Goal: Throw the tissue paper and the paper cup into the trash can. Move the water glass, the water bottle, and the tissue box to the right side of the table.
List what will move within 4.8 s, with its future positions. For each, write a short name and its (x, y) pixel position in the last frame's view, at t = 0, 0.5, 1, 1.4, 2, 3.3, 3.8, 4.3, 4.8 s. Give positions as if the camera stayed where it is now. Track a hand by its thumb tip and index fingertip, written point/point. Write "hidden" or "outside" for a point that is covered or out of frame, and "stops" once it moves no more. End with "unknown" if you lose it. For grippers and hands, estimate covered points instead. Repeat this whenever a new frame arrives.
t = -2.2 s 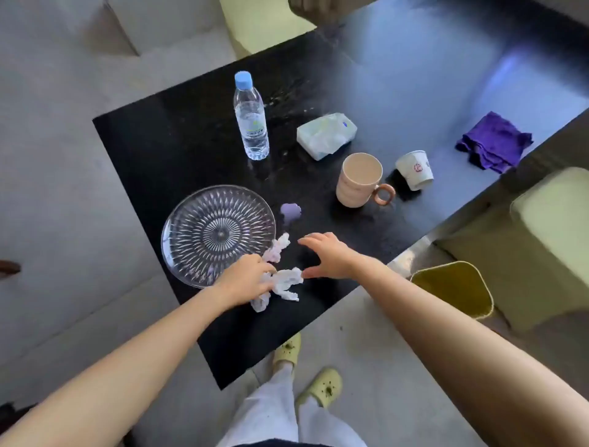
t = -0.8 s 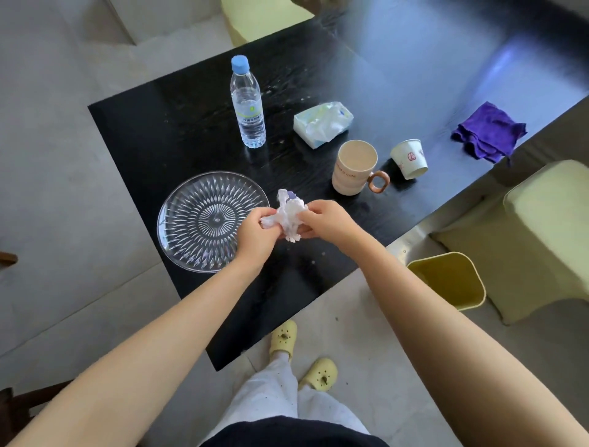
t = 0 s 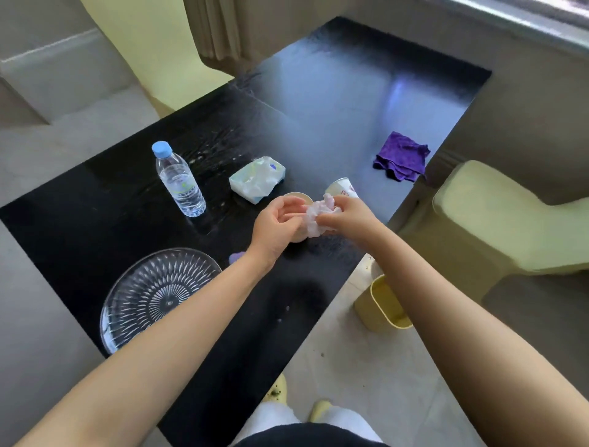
crumpled white tissues: (319, 217) (369, 205) (414, 217) (438, 227) (459, 261) (381, 302) stops
white paper cup: (341, 190) (341, 190) (346, 196) (426, 212) (457, 245) (401, 288) (401, 288) (401, 288) hidden
left hand: (304, 220)/(304, 204) (328, 200)/(333, 189) (357, 192)/(330, 191) (438, 214)/(413, 192) (439, 209)/(437, 186) (403, 205)/(395, 186) (402, 210)/(394, 185) (411, 192)/(398, 187) (327, 181)/(313, 174)
right hand: (320, 219)/(324, 219) (373, 201)/(374, 200) (428, 210)/(426, 210) (451, 219)/(448, 219) (468, 237)/(466, 239) (400, 277)/(411, 277) (418, 239)/(423, 242) (421, 195)/(420, 199) (353, 172)/(354, 175)

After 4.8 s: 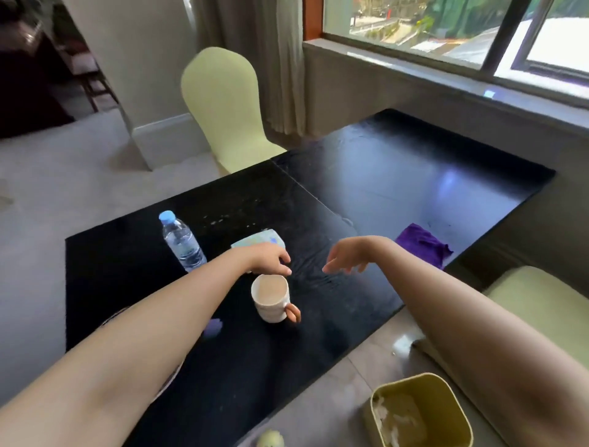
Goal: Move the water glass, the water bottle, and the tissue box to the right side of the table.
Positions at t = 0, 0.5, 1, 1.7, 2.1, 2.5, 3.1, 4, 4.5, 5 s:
beige mug with brown handle: (271, 298) (270, 294) (249, 261) (241, 227) (262, 204) (332, 180) (373, 172) (368, 176) stops
clear water bottle with blue cap: (184, 244) (184, 244) (184, 244) (198, 246) (223, 211) (286, 186) (338, 177) stops
soft pack of tissues: (260, 241) (260, 241) (260, 241) (260, 241) (260, 241) (260, 241) (260, 241) (260, 241) (262, 248) (247, 242)
left hand: (292, 271)/(289, 260) (276, 310)/(262, 281) (244, 264)/(236, 254) (200, 239)/(181, 228) (225, 205)/(208, 193) (296, 180)/(280, 169) (351, 172)/(335, 164) (307, 194)/(302, 193) (247, 247)/(232, 245) (231, 245)/(219, 239)
right hand: (322, 267)/(331, 268) (291, 314)/(296, 321) (275, 272)/(278, 278) (263, 234)/(266, 241) (283, 209)/(285, 216) (351, 186)/(353, 195) (386, 179)/(387, 186) (353, 195)/(365, 196) (283, 238)/(293, 240) (266, 237)/(264, 236)

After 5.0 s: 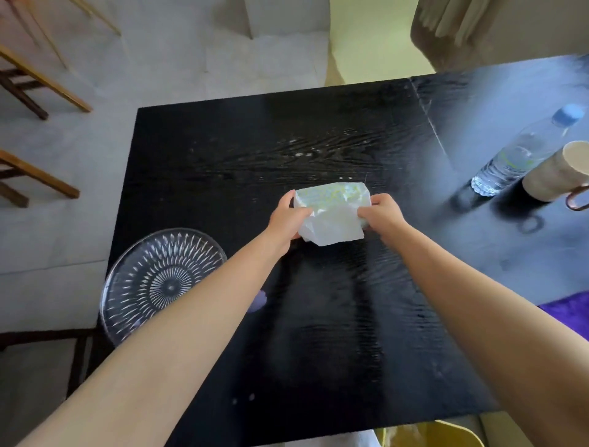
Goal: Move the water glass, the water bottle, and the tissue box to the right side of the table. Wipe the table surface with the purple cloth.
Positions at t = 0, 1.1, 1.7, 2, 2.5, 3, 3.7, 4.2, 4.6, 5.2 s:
soft pack of tissues: (332, 212) (228, 221) (312, 190) (427, 184) outside outside outside stops
clear patterned glass plate: (166, 287) (166, 294) (195, 246) (319, 217) (499, 248) (536, 249) (532, 242) (548, 245) stops
purple cloth: (569, 313) (569, 313) (569, 313) (569, 313) (569, 313) (569, 313) (569, 313) (569, 313) (569, 313) outside
left hand: (310, 211)/(297, 191) (122, 278)/(119, 279) (144, 211)/(153, 213) (255, 168)/(262, 175) (421, 208)/(424, 212) (476, 225)/(475, 225) (492, 237)/(491, 233) (549, 244)/(555, 219) (555, 301)/(553, 294) (555, 309)/(559, 312)
right hand: (361, 215)/(359, 214) (243, 223)/(243, 221) (332, 197)/(334, 202) (460, 202)/(462, 202) outside outside outside outside outside outside

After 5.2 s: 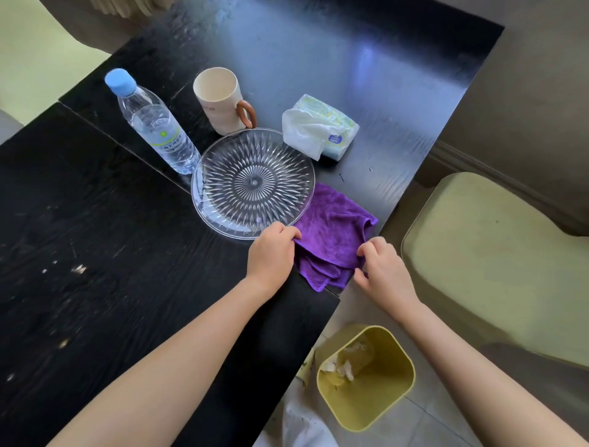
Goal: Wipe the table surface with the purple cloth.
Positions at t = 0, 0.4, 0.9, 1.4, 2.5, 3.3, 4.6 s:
purple cloth: (333, 236) (327, 235) (331, 235) (314, 242) outside outside outside
left hand: (287, 237)/(296, 233) (272, 241)/(289, 233) (285, 241)/(305, 226) (261, 178)/(261, 169) outside outside outside
right hand: (361, 268)/(362, 257) (336, 272)/(340, 269) (342, 262)/(344, 260) (367, 163)/(363, 157) outside (128, 412)/(133, 382) outside

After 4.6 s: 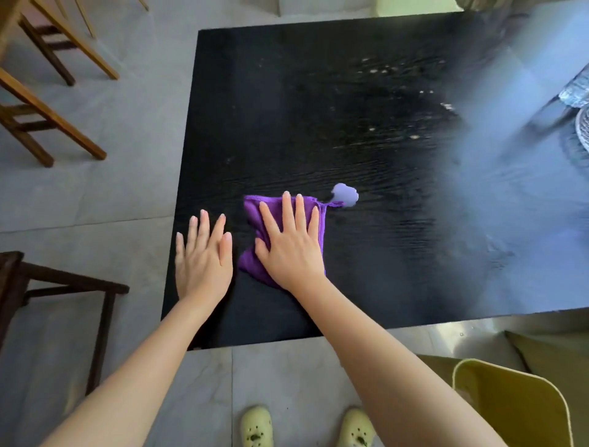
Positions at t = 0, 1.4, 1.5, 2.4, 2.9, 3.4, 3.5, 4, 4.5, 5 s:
purple cloth: (283, 238) (416, 230) (432, 212) (341, 133) (288, 140) (386, 114) (389, 106) (285, 104) (344, 140) (480, 201)
left hand: (226, 234)/(217, 213) (264, 209)/(247, 183) (264, 209)/(247, 182) (247, 163)/(227, 143) (245, 164)/(226, 142) (249, 140)/(231, 125) (247, 140)/(230, 124) (250, 144)/(233, 128) (262, 194)/(244, 170) (324, 273)/(297, 239)
right hand: (260, 239)/(266, 203) (413, 227)/(419, 205) (429, 211)/(438, 194) (327, 125)/(337, 109) (280, 143)/(270, 126) (386, 114)/(385, 97) (390, 104)/(391, 93) (272, 99)/(273, 93) (347, 149)/(338, 135) (482, 210)/(475, 190)

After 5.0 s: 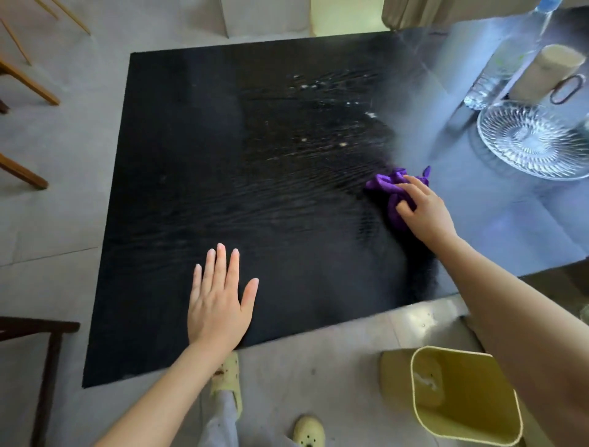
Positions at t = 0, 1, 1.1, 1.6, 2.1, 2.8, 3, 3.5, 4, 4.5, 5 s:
purple cloth: (399, 196) (405, 227) (410, 202) (437, 204) (436, 256) (549, 207) outside outside outside outside outside
left hand: (254, 278)/(229, 248) (350, 254)/(340, 223) (350, 255)/(339, 224) (351, 257)/(340, 228) (434, 227)/(414, 202) (528, 188)/(560, 182) outside outside outside outside outside
right hand: (400, 204)/(394, 187) (402, 228)/(404, 211) (408, 204)/(410, 189) (435, 209)/(434, 195) (457, 248)/(459, 222) (585, 209)/(578, 203) outside outside outside outside outside

